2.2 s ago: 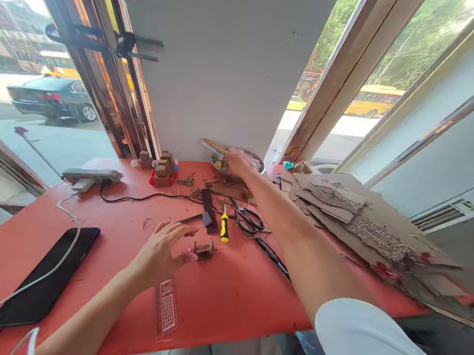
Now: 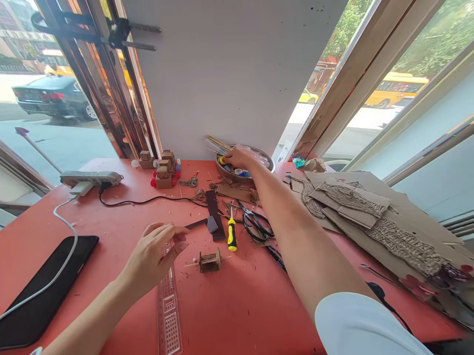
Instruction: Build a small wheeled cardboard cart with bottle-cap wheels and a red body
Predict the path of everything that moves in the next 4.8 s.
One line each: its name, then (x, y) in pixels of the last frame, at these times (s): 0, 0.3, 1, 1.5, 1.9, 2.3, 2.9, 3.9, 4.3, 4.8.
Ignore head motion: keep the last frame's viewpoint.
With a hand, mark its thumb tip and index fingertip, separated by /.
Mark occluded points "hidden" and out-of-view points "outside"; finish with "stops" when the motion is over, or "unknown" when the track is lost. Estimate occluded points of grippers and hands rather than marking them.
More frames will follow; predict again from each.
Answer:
white bottle cap: hidden hidden hidden hidden hidden hidden hidden (246, 192) (248, 276) (252, 303)
white bottle cap: hidden hidden hidden hidden hidden hidden hidden (242, 187) (241, 271) (241, 271)
left hand: (184, 237)/(187, 236) (183, 235)/(186, 233) (184, 235)/(186, 232) (181, 236)/(185, 234) (180, 235)/(182, 239) (181, 234)/(184, 236) (183, 234)/(183, 233) (183, 230)/(183, 229) (182, 221)/(178, 219) (265, 349)/(257, 299)
right hand: (222, 162)/(221, 167) (224, 161)/(223, 164) (231, 160)/(233, 164) (230, 160)/(224, 159) (212, 164)/(216, 156) (228, 162)/(224, 163) (253, 169)/(246, 170) (242, 194)/(235, 193) (244, 271)/(242, 280) (252, 293)/(241, 294)

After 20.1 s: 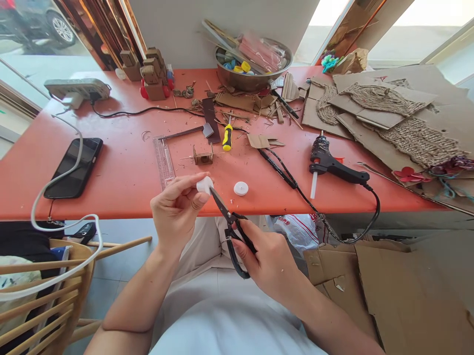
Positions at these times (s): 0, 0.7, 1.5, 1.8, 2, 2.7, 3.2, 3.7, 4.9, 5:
black-handled scissors: (232, 223) (235, 234) (238, 216) (240, 221) (237, 221) (249, 220) (238, 215) (237, 217) stops
left hand: (213, 187)/(203, 175) (201, 187)/(200, 173) (207, 187)/(207, 174) (206, 188)/(205, 175) (208, 191)/(204, 177) (207, 187)/(212, 177) (203, 177)/(209, 173) (203, 184)/(206, 175) (204, 189)/(205, 182) (206, 192)/(205, 183)
right hand: (230, 233)/(225, 234) (225, 240)/(223, 253) (235, 231)/(236, 215) (239, 231)/(238, 224) (236, 231)/(237, 224) (242, 243)/(237, 240) (237, 230)/(238, 211) (239, 228)/(235, 216) (236, 229)/(237, 219) (238, 229)/(239, 222)

